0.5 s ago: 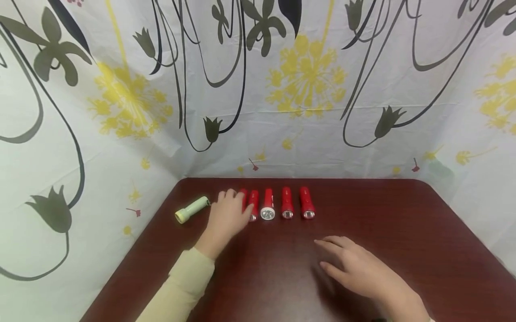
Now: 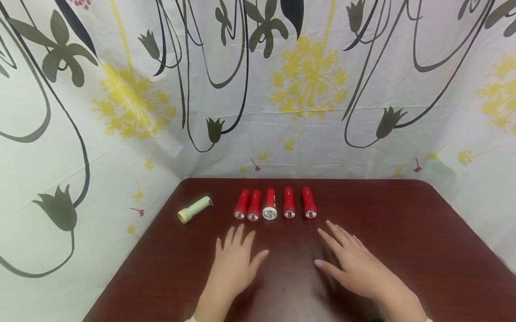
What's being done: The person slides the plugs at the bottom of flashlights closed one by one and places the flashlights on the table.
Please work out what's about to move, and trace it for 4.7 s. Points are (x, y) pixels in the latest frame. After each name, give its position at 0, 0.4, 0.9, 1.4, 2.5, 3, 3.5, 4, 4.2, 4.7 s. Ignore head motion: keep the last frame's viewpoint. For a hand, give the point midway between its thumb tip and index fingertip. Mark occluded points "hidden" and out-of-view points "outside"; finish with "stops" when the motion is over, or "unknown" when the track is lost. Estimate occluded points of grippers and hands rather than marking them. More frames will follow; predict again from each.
pale green flashlight: (194, 209) (194, 209) (194, 209) (194, 209) (194, 209) (194, 209) (196, 207) (195, 208) (196, 208) (198, 197)
left hand: (265, 243) (263, 247) (257, 249) (258, 249) (207, 203) (197, 201) (197, 204) (197, 213) (198, 213) (199, 202)
right hand: (321, 246) (317, 251) (313, 255) (314, 256) (299, 264) (293, 269) (292, 274) stops

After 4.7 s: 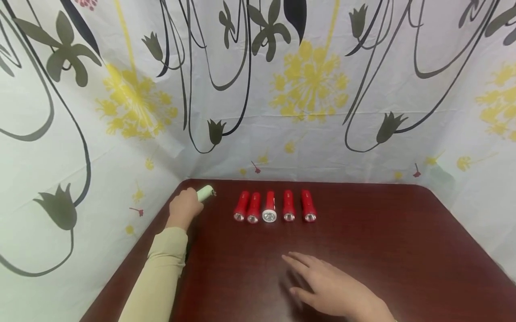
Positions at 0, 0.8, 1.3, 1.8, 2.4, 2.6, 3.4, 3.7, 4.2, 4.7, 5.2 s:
pale green flashlight: (198, 198) (239, 216) (249, 233) (260, 249) (265, 253) (264, 254) (264, 255) (266, 257) (268, 259) (272, 264) (271, 263)
left hand: (199, 203) (247, 218) (262, 235) (273, 249) (279, 254) (279, 255) (279, 254) (280, 255) (283, 257) (290, 263) (289, 261)
right hand: (291, 277) (297, 262) (303, 255) (309, 255) (306, 263) (305, 266) (303, 266) (304, 267) (303, 267) (304, 266) (302, 261)

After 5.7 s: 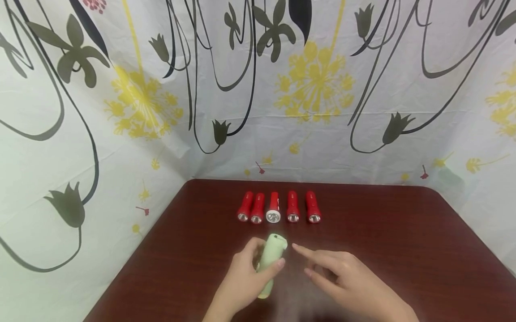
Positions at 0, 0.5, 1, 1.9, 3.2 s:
pale green flashlight: (270, 264) (270, 267) (284, 226) (328, 201) (333, 209)
left hand: (283, 255) (282, 249) (295, 213) (337, 187) (340, 196)
right hand: (303, 262) (293, 270) (300, 269) (319, 275) (321, 284)

